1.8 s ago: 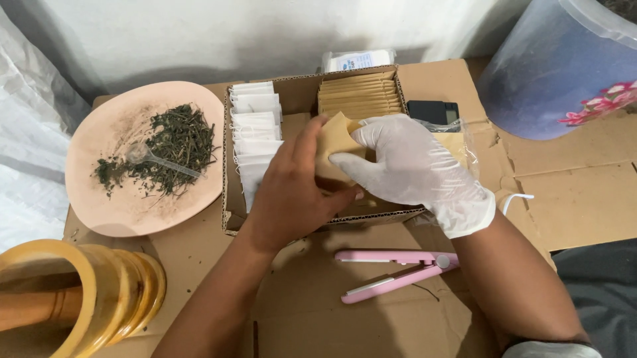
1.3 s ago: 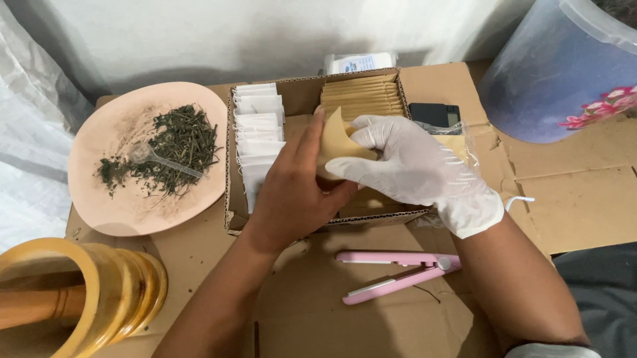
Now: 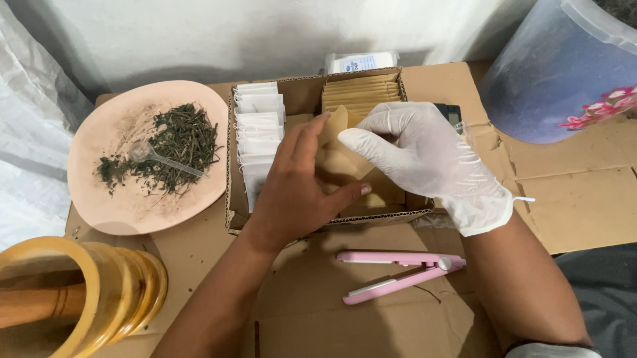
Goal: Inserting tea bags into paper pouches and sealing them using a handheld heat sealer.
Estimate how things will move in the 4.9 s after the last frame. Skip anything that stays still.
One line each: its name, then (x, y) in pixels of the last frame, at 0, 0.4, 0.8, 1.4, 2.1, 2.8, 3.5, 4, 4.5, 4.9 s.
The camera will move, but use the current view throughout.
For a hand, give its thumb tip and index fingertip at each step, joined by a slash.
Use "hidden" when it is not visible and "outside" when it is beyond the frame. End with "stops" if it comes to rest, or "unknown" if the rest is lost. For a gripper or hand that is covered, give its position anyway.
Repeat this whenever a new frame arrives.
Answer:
brown paper pouch: (343, 147) (348, 150) (341, 147) (351, 150) (356, 141) (358, 141) (339, 152) (330, 147) stops
left hand: (366, 186)/(326, 116) (365, 185)/(330, 119) (368, 187)/(328, 116) (367, 190)/(332, 117) (342, 186)/(326, 117) (327, 169)/(332, 123) (375, 199)/(321, 109) (369, 178)/(292, 108) (361, 180)/(307, 113) (358, 181)/(313, 115)
right hand: (345, 136)/(367, 162) (352, 128)/(401, 153) (345, 146)/(363, 159) (338, 165)/(404, 159) (359, 145)/(367, 153) (366, 137)/(402, 149) (341, 155)/(349, 173) (326, 158)/(338, 178) (335, 168)/(328, 177) (334, 161)/(350, 181)

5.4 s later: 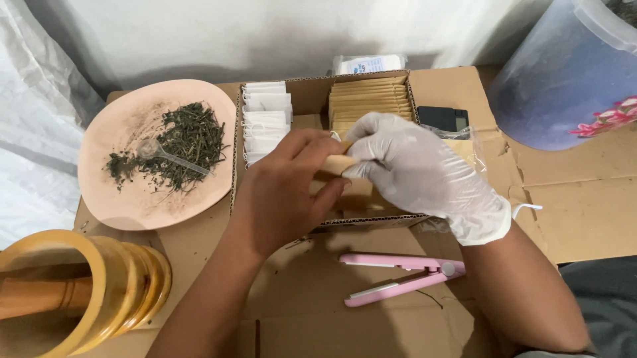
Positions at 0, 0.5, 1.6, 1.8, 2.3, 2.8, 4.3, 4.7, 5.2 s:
brown paper pouch: (336, 167) (337, 171) (311, 178) (311, 179) (329, 174) (351, 172) (357, 170) (351, 169) (348, 167)
white tea bag with string: hidden (332, 141) (331, 141) (330, 142) (371, 109) (396, 87) (361, 111) (365, 121) (357, 112)
left hand: (339, 182)/(341, 150) (320, 167)/(322, 176) (277, 164)/(293, 171) (295, 160)/(298, 170) (293, 161)/(312, 168) (304, 173)/(321, 172) (325, 151)/(333, 151) (326, 150)/(325, 138) (321, 147)/(305, 128)
right hand: (355, 163)/(346, 174) (348, 168)/(337, 181) (343, 165)/(333, 164) (344, 175)/(343, 177) (381, 116)/(379, 65) (404, 85)/(403, 90) (346, 136)/(351, 109) (350, 138)/(353, 111) (356, 134)/(353, 115)

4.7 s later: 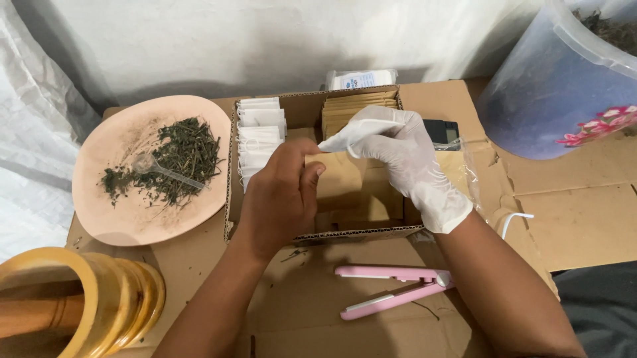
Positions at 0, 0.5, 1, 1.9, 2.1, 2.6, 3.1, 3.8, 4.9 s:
white tea bag with string: (356, 134) (348, 124) (348, 126) (350, 130) (345, 135) (340, 135) (337, 138) (336, 136) (351, 154)
left hand: (318, 163)/(317, 151) (313, 159)/(298, 141) (314, 160)/(298, 141) (311, 156)/(288, 138) (309, 155)/(285, 138) (311, 155)/(288, 139) (310, 158)/(289, 140) (305, 155)/(284, 137) (334, 194)/(322, 159)
right hand: (341, 151)/(344, 125) (348, 147)/(345, 128) (346, 130)/(352, 95) (339, 139)/(345, 95) (332, 143)/(339, 97) (334, 139)/(342, 91) (346, 134)/(350, 91) (343, 139)/(345, 95) (342, 162)/(332, 112)

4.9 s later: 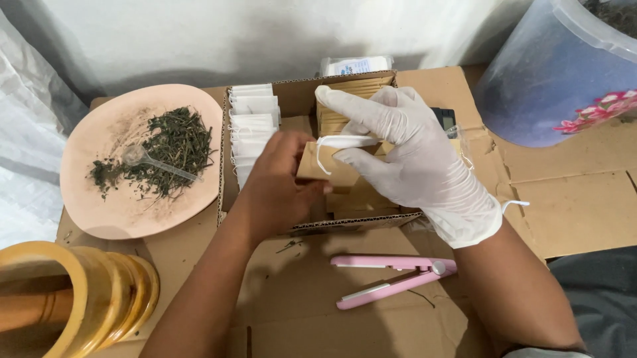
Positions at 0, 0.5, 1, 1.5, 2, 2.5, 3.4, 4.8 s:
white tea bag with string: (345, 142) (339, 149) (338, 152) (336, 159) (336, 155) hidden hidden hidden
left hand: (329, 184)/(317, 149) (329, 179)/(327, 165) (326, 181)/(329, 168) (330, 186)/(342, 161) (333, 189)/(340, 163) (338, 195)/(341, 172) (337, 193)/(334, 180) (336, 189)/(335, 174)
right hand: (337, 151)/(325, 99) (331, 157)/(323, 96) (338, 155)/(330, 101) (323, 171)/(314, 101) (336, 168)/(328, 91) (326, 168)/(306, 109) (336, 161)/(323, 95) (341, 177)/(317, 99)

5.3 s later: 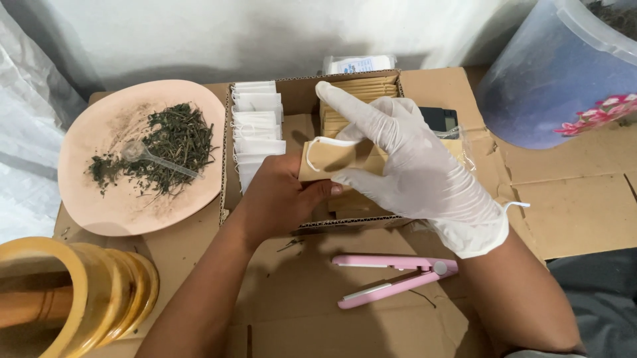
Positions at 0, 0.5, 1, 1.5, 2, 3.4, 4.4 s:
left hand: (341, 184)/(348, 172) (342, 191)/(344, 157) (342, 186)/(341, 169) (339, 185)/(341, 171) (339, 179)/(334, 161) (294, 137)/(295, 130) (313, 141)/(308, 140)
right hand: (340, 174)/(328, 94) (343, 166)/(316, 106) (345, 171)/(326, 95) (341, 159)/(328, 95) (348, 148)/(352, 85) (351, 152)/(356, 153) (346, 166)/(343, 165)

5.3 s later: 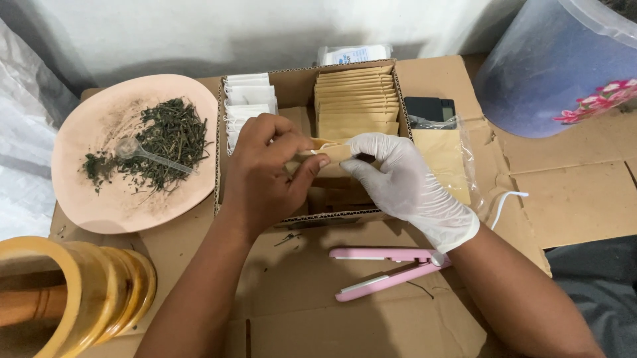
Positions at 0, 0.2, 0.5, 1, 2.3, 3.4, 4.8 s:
brown paper pouch: (328, 161) (327, 162) (323, 161) (321, 158) (335, 184) (330, 168) (326, 164)
left hand: (324, 153)/(308, 152) (334, 163)/(313, 155) (324, 157)/(310, 143) (311, 157)/(293, 133) (332, 180)/(316, 160) (329, 179)/(336, 153) (332, 187)/(342, 168)
right hand: (336, 158)/(328, 154) (331, 165)/(322, 161) (336, 161)/(331, 162) (343, 159)/(340, 141) (353, 165)/(349, 169) (342, 172)/(341, 155) (331, 174)/(323, 157)

